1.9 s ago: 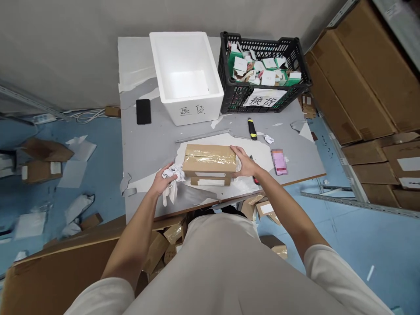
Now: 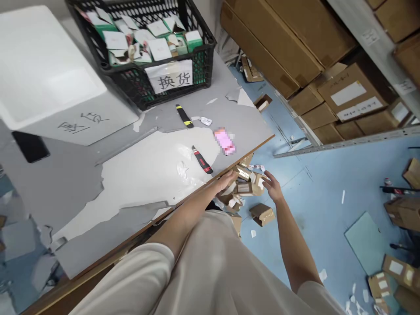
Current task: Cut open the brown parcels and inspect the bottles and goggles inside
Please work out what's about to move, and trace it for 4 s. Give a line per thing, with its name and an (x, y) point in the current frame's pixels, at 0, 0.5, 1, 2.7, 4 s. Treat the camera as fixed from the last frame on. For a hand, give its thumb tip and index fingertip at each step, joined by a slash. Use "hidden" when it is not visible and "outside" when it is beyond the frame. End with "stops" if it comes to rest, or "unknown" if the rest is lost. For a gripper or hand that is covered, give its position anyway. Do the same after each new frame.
brown parcel with white labels and handwriting: hidden hidden outside outside (76, 264)
left hand: (235, 172)/(236, 169) (152, 186)/(150, 180) outside outside outside/(64, 268)
right hand: (262, 182)/(264, 170) (174, 164)/(170, 158) (78, 308)/(68, 309) (130, 299)/(135, 291) (146, 197)/(138, 195)

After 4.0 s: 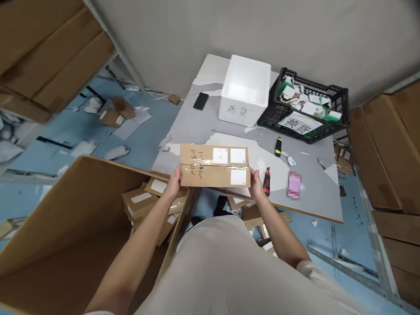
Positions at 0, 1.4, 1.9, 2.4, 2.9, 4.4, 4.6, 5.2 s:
brown parcel with white labels and handwriting: (215, 166) (241, 157) stops
left hand: (176, 166)/(187, 163) (219, 172)/(216, 157) (218, 159)/(216, 154) (221, 153)/(220, 151) (211, 172)/(211, 162) (218, 156)/(216, 155) (213, 156)/(213, 154) (216, 170)/(214, 164)

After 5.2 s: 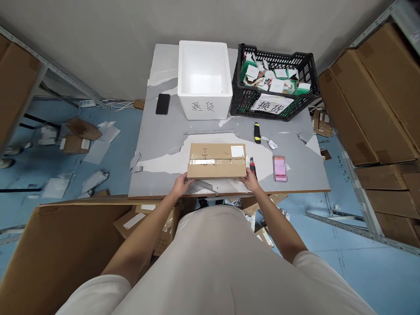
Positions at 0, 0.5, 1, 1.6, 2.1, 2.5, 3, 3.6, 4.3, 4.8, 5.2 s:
red and black utility knife: (253, 167) (253, 167) (253, 167) (253, 167) (253, 167) (253, 167) (253, 167) (254, 167) (196, 154) (197, 151) (232, 152)
left hand: (196, 180)/(194, 173) (195, 177)/(193, 170) (193, 164)/(193, 162) (191, 176)/(189, 169) (195, 174)/(193, 171) (194, 162)/(192, 161) (194, 161)/(191, 161) (198, 167)/(196, 160) (206, 172)/(206, 163) stops
right hand: (237, 179)/(240, 169) (236, 177)/(240, 169) (239, 160)/(239, 162) (241, 175)/(241, 167) (239, 172)/(239, 168) (240, 156)/(242, 162) (248, 154)/(245, 160) (253, 174)/(258, 169) (210, 154)/(198, 153) (213, 153)/(199, 153) (252, 151)/(235, 153)

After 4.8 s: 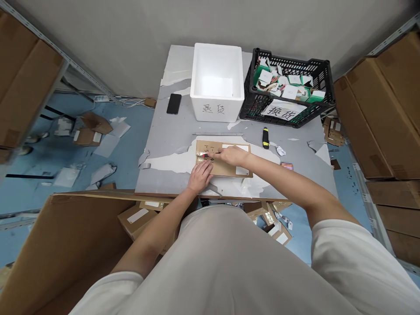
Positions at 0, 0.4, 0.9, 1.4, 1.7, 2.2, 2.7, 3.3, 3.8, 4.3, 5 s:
red and black utility knife: (209, 156) (244, 159) (269, 162) (264, 166) (265, 167) (264, 167) (265, 182) (265, 177) (265, 150) (250, 137) (253, 186)
left hand: (212, 175)/(213, 165) (212, 175)/(213, 166) (212, 175)/(213, 166) (218, 178)/(214, 147) (218, 179)/(214, 148) (217, 177)/(214, 148) (217, 178)/(213, 148) (205, 149)/(201, 138) (199, 156)/(197, 155) (216, 187)/(210, 184) (222, 137)/(221, 134)
right hand: (222, 157)/(208, 155) (261, 158)/(243, 158) (289, 169)/(270, 161) (268, 172)/(266, 162) (268, 173)/(267, 163) (270, 175)/(265, 165) (271, 188)/(266, 180) (265, 181)/(263, 180) (264, 154)/(263, 155) (249, 137)/(250, 139) (254, 190)/(252, 189)

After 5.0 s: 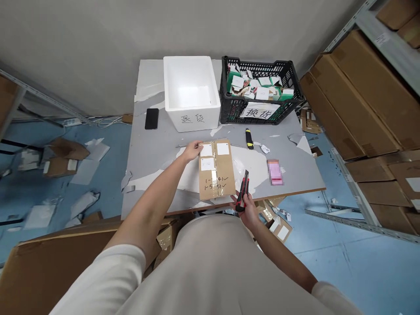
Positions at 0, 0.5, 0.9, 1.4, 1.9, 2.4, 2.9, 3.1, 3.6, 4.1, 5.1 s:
brown parcel with white labels and handwriting: (217, 170) (207, 164) stops
red and black utility knife: (243, 190) (239, 151) (233, 150) (247, 166) (246, 166) (243, 166) (245, 165) (245, 168) (248, 181) (243, 169) (232, 179)
left hand: (205, 146)/(204, 143) (181, 168)/(178, 167) (182, 178)/(176, 173) (203, 185)/(198, 154) stops
right hand: (244, 194)/(242, 193) (241, 150)/(241, 150) (236, 149)/(237, 148) (249, 172)/(249, 162) (249, 173)/(247, 163) (247, 173)/(246, 164) (254, 173)/(248, 165) (254, 176)/(249, 168) (258, 188)/(254, 178) (244, 177)/(243, 169) (215, 136)/(221, 134)

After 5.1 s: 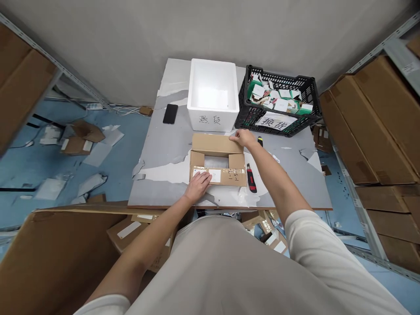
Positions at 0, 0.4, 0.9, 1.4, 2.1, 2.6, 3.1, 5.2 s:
brown parcel with white labels and handwriting: (217, 166) (218, 168) (220, 169) (218, 166) (218, 173) (215, 172) (218, 171) (242, 166)
goggles in translucent white bag: (217, 162) (217, 162) (217, 162) (217, 162) (217, 162) (215, 164) (214, 167) (235, 115)
left hand: (210, 185)/(214, 178) (203, 188)/(206, 163) (192, 187)/(199, 158) (216, 174)/(212, 174) (203, 189)/(199, 156) (203, 190)/(198, 159) (202, 187)/(194, 153) unknown
right hand: (230, 139)/(235, 139) (231, 157)/(226, 151) (234, 189)/(230, 186) (222, 173)/(221, 174) (228, 178)/(228, 157) unknown

